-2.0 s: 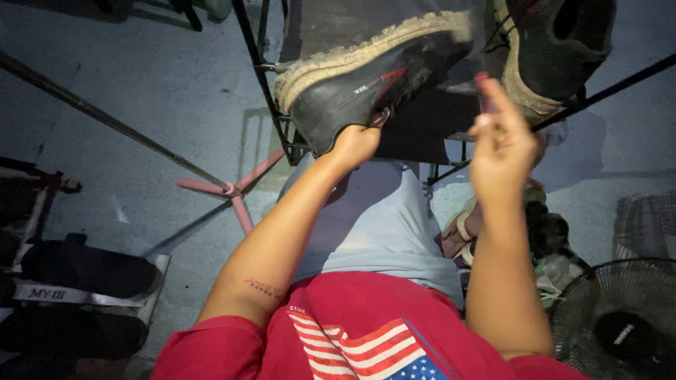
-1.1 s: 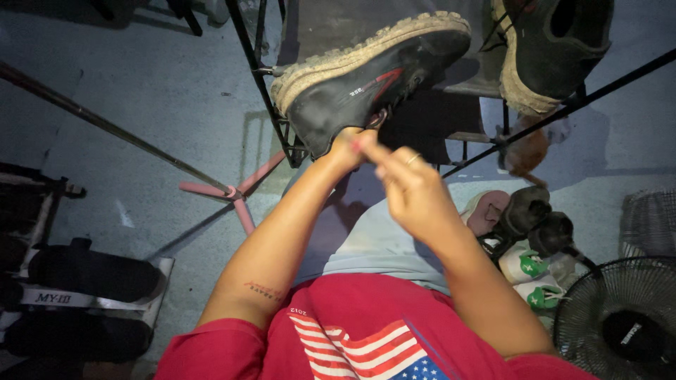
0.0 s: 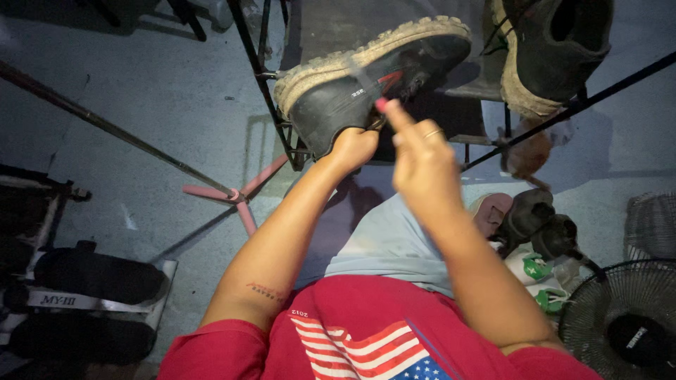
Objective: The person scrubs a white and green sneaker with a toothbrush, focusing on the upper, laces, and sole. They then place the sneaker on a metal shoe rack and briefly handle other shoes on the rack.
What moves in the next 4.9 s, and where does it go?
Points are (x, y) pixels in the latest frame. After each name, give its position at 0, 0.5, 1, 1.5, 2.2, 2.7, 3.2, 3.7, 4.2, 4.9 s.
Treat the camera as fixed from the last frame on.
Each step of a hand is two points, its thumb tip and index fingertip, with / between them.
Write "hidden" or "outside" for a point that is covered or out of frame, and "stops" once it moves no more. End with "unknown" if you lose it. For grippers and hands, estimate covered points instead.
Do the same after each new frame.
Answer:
black hiking shoe with tan sole: (365, 84) (364, 85) (364, 83) (431, 25) (450, 53) (469, 80) stops
black and red toothbrush: (380, 103) (496, 74) (423, 102) (520, 157) (530, 211) (498, 226) (519, 269) (519, 263) (539, 201) (389, 187)
white and green sneaker: (528, 266) (528, 266) (528, 266) (528, 266) (528, 266) (528, 266) (532, 265) (511, 272) (543, 236) (390, 150)
left hand: (381, 119)/(384, 111) (382, 116)/(383, 107) (380, 118)/(380, 113) outside unknown
right hand: (407, 139)/(392, 101) (490, 112)/(498, 75) (432, 137)/(435, 109) (511, 195)/(523, 165) (521, 243)/(531, 220) (493, 246)/(496, 238) (505, 275)/(519, 272) (509, 275)/(521, 270) (521, 237)/(537, 240) (405, 212)/(405, 182)

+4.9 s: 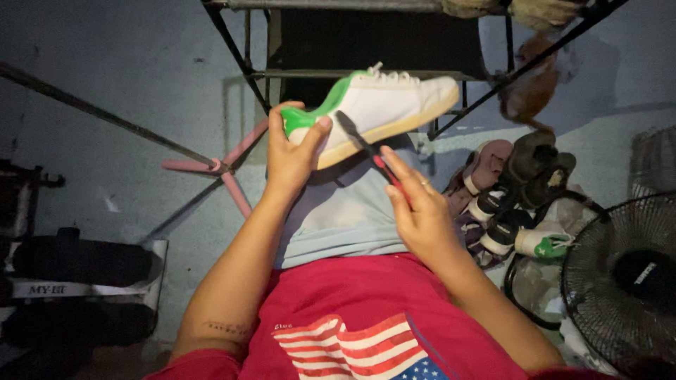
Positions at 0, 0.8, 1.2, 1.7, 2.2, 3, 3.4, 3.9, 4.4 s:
black and red toothbrush: (375, 157) (500, 128) (373, 157) (483, 134) (361, 165) (407, 145) (365, 164) (501, 132) (485, 139)
right hand: (395, 184)/(393, 150) (493, 160)/(500, 124) (393, 188)/(382, 155) (481, 165)/(486, 130) (383, 198)/(368, 165) (427, 181)/(418, 146) (387, 197)/(370, 164) (502, 164)/(506, 130) (488, 168)/(493, 137)

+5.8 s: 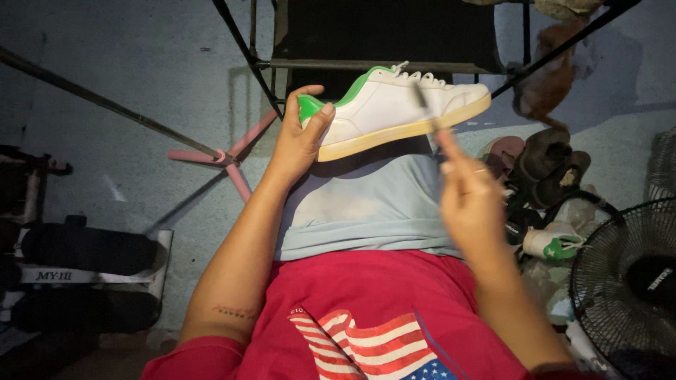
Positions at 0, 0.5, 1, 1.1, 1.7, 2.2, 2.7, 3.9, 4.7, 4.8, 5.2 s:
black and red toothbrush: (436, 130) (498, 119) (486, 127) (458, 129) (526, 117) (489, 129) (461, 132) (522, 133) (461, 131) (499, 118) (482, 128)
white and green sneaker: (391, 109) (391, 110) (393, 110) (393, 109) (392, 111) (392, 110) (401, 130) (429, 99) (391, 96) (384, 102) (383, 119)
left hand: (330, 109)/(320, 90) (330, 109)/(320, 91) (330, 109)/(321, 90) (331, 108)/(322, 90) (329, 110)/(319, 91) (331, 108)/(320, 90) (355, 168)/(331, 147) (389, 104)/(398, 104) (370, 117)/(382, 113) (383, 133)/(390, 129) (401, 158)/(399, 156)
right hand: (447, 168)/(442, 132) (498, 158)/(505, 123) (490, 159)/(497, 125) (465, 169)/(465, 133) (518, 150)/(530, 115) (494, 161)/(500, 127) (469, 169)/(471, 135) (524, 174)/(532, 139) (476, 168)/(476, 134) (496, 155)/(503, 121) (480, 155)/(487, 127)

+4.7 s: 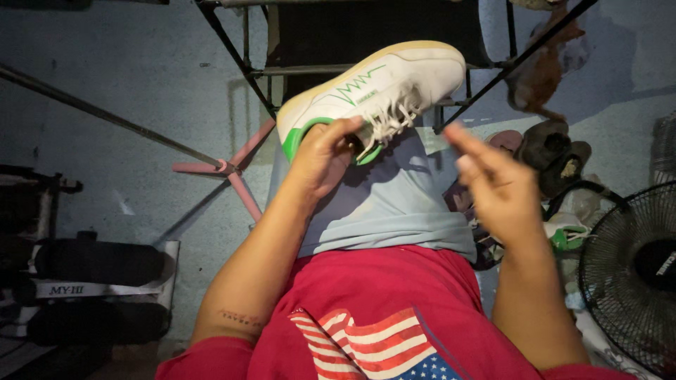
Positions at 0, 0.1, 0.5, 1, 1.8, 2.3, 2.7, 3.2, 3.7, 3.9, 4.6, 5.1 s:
black and red toothbrush: (444, 127) (480, 112) (466, 123) (434, 130) (475, 70) (548, 53) (443, 96) (565, 56) (500, 85) (481, 88) (542, 62) (429, 106)
white and green sneaker: (375, 97) (369, 103) (371, 121) (367, 120) (394, 78) (394, 47) (380, 51) (389, 52) (416, 37) (407, 31) (397, 53) (381, 58)
left hand: (356, 119)/(368, 115) (370, 133)/(378, 129) (391, 157)/(390, 156) (386, 157)/(379, 174) (396, 98)/(404, 112) (382, 86)/(390, 72) (390, 110)/(391, 93) (396, 106)/(394, 81) (420, 84)/(423, 70) (407, 84)/(413, 74) (396, 95)/(399, 98) (394, 102)/(393, 116)
right hand: (461, 161)/(459, 128) (480, 148)/(484, 114) (466, 149)/(470, 122) (445, 162)/(442, 132) (485, 115)/(493, 71) (527, 104)/(553, 56) (464, 138)/(463, 98) (537, 112)/(572, 60) (502, 125)/(520, 75) (496, 136)/(502, 87) (530, 108)/(552, 62) (456, 145)/(452, 101)

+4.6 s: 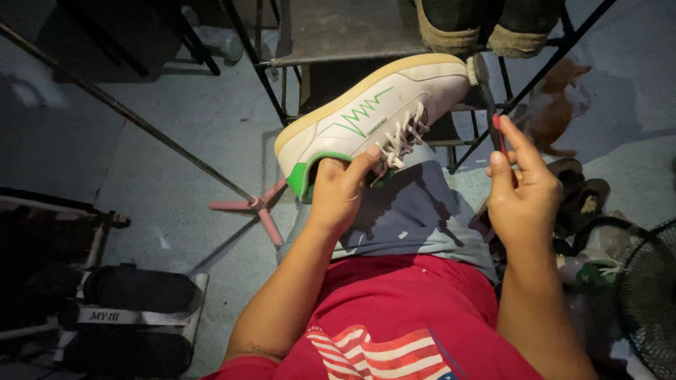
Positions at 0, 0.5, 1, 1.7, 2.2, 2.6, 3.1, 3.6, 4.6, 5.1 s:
black and red toothbrush: (495, 119) (402, 158) (488, 122) (439, 134) (492, 118) (400, 154) (465, 114) (395, 103) (451, 81) (349, 165)
white and green sneaker: (372, 118) (364, 122) (357, 121) (379, 116) (362, 122) (364, 125) (377, 102) (351, 120) (345, 121) (349, 128)
left hand: (374, 150)/(378, 152) (376, 156)/(378, 167) (374, 151)/(382, 157) (352, 148)/(364, 129) (360, 150)/(368, 149) (367, 156)/(370, 165) (322, 139)/(341, 121) (314, 147)/(334, 129) (320, 149)/(334, 129) (348, 156)/(354, 161)
right hand: (493, 156)/(503, 119) (429, 189)/(419, 153) (488, 157)/(496, 123) (452, 172)/(451, 136) (491, 156)/(501, 120) (421, 184)/(415, 152) (469, 151)/(473, 115) (414, 133)/(396, 103) (465, 113)/(459, 77) (382, 183)/(361, 158)

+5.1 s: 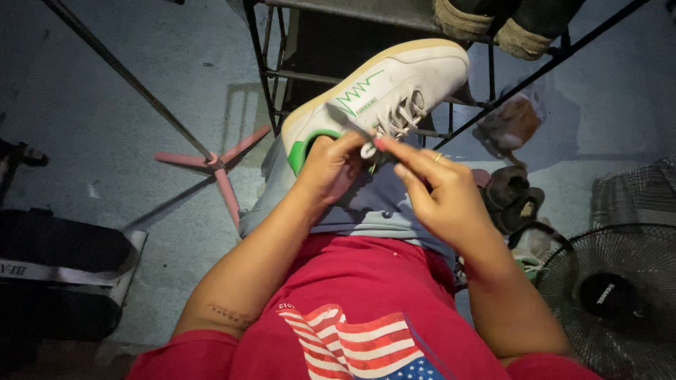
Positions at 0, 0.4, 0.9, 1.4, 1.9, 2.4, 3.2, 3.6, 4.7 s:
black and red toothbrush: (376, 140) (488, 104) (464, 130) (364, 157) (468, 128) (390, 144) (528, 111) (471, 125) (507, 106)
white and green sneaker: (375, 100) (367, 103) (360, 126) (363, 127) (363, 129) (363, 127) (399, 111) (394, 115) (389, 108)
left hand: (366, 131)/(371, 138) (380, 140)/(377, 153) (374, 154)/(367, 161) (375, 160)/(377, 157) (378, 158)/(378, 150) (374, 158)/(374, 160) (391, 141)/(394, 141) (389, 147)/(392, 149) (379, 144)/(388, 137)
right hand: (405, 167)/(391, 135) (486, 136)/(494, 102) (466, 155)/(471, 131) (388, 179)/(377, 150) (469, 154)/(475, 127) (408, 171)/(401, 143) (523, 147)/(536, 116) (473, 155)/(475, 124) (509, 137)/(517, 105)

